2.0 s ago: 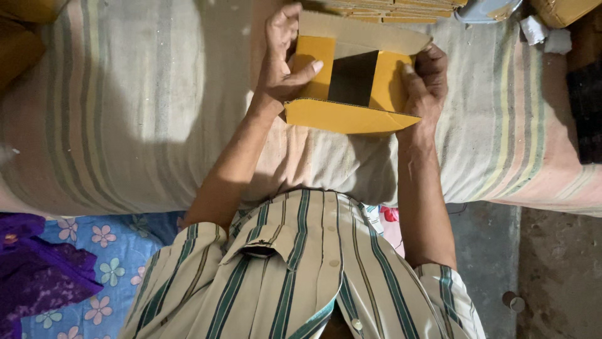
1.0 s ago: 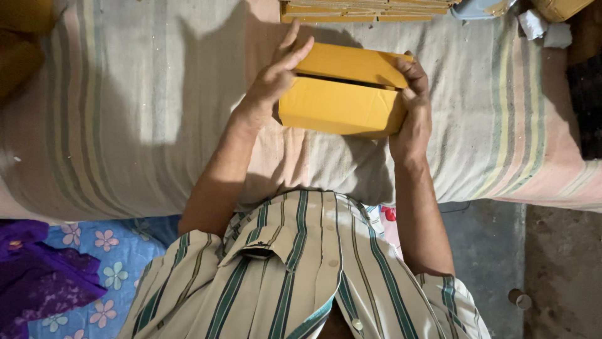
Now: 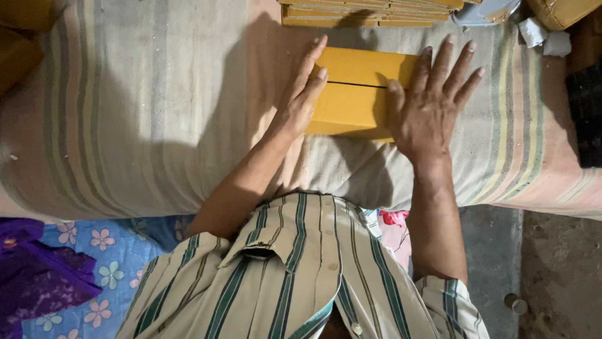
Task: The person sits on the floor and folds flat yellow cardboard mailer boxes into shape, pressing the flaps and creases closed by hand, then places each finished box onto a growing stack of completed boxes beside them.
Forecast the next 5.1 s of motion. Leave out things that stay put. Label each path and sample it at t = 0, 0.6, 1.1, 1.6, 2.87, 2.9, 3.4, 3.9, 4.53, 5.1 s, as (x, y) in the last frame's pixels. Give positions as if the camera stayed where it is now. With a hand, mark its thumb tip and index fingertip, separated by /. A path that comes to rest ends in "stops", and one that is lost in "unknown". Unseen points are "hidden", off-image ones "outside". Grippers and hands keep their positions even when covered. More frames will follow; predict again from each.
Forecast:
left hand: (323, 69)/(323, 38) (308, 72)/(303, 44) (367, 64)/(362, 38) (336, 41)/(327, 45) (347, 53)/(342, 42) (344, 50)/(338, 38) (347, 58)/(342, 54) (354, 118)/(351, 65) (332, 130)/(324, 72) (337, 136)/(328, 77)
right hand: (396, 81)/(430, 52) (332, 64)/(347, 31) (389, 58)/(396, 53) (393, 57)/(401, 57) (404, 63)/(410, 59) (403, 64)/(411, 58) (399, 60)/(414, 41) (351, 138)/(393, 60) (362, 138)/(408, 73) (372, 136)/(411, 80)

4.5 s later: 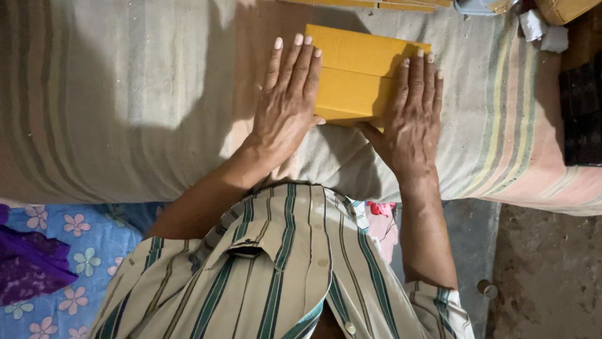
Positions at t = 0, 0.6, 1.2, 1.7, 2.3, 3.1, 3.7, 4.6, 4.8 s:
left hand: (322, 117)/(316, 53) (327, 123)/(320, 59) (335, 49)/(329, 14) (347, 26)/(338, 28) (359, 30)/(338, 29) (349, 44)/(361, 23) (356, 35)/(349, 31) (357, 28)/(350, 33) (350, 26)/(345, 19)
right hand: (353, 127)/(404, 60) (364, 125)/(408, 67) (375, 62)/(400, 35) (382, 29)/(390, 43) (378, 31)/(393, 40) (377, 48)/(372, 28) (381, 34)/(389, 39) (384, 33)/(397, 32) (403, 31)/(408, 16)

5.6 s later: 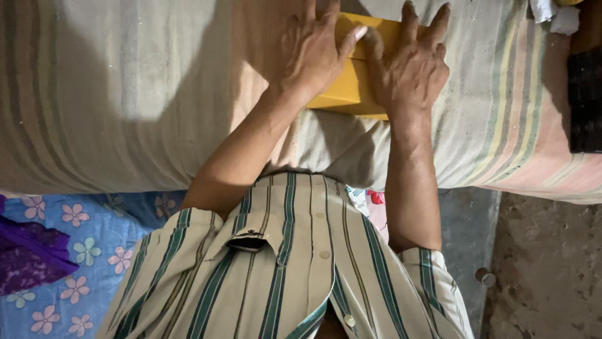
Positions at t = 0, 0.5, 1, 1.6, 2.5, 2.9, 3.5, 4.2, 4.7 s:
left hand: (350, 28)/outside (332, 27)/outside (340, 24)/(332, 2) (342, 40)/outside (348, 72)/(335, 27) (356, 85)/(344, 41) (340, 95)/(326, 50) (337, 75)/(324, 47) (319, 73)/(315, 49)
right hand: (385, 33)/(414, 6) (404, 33)/(418, 6) (394, 29)/(413, 16) (372, 51)/(412, 16) (387, 70)/(409, 35) (365, 78)/(392, 41) (385, 82)/(412, 47) (386, 37)/(424, 3) (344, 31)/outside

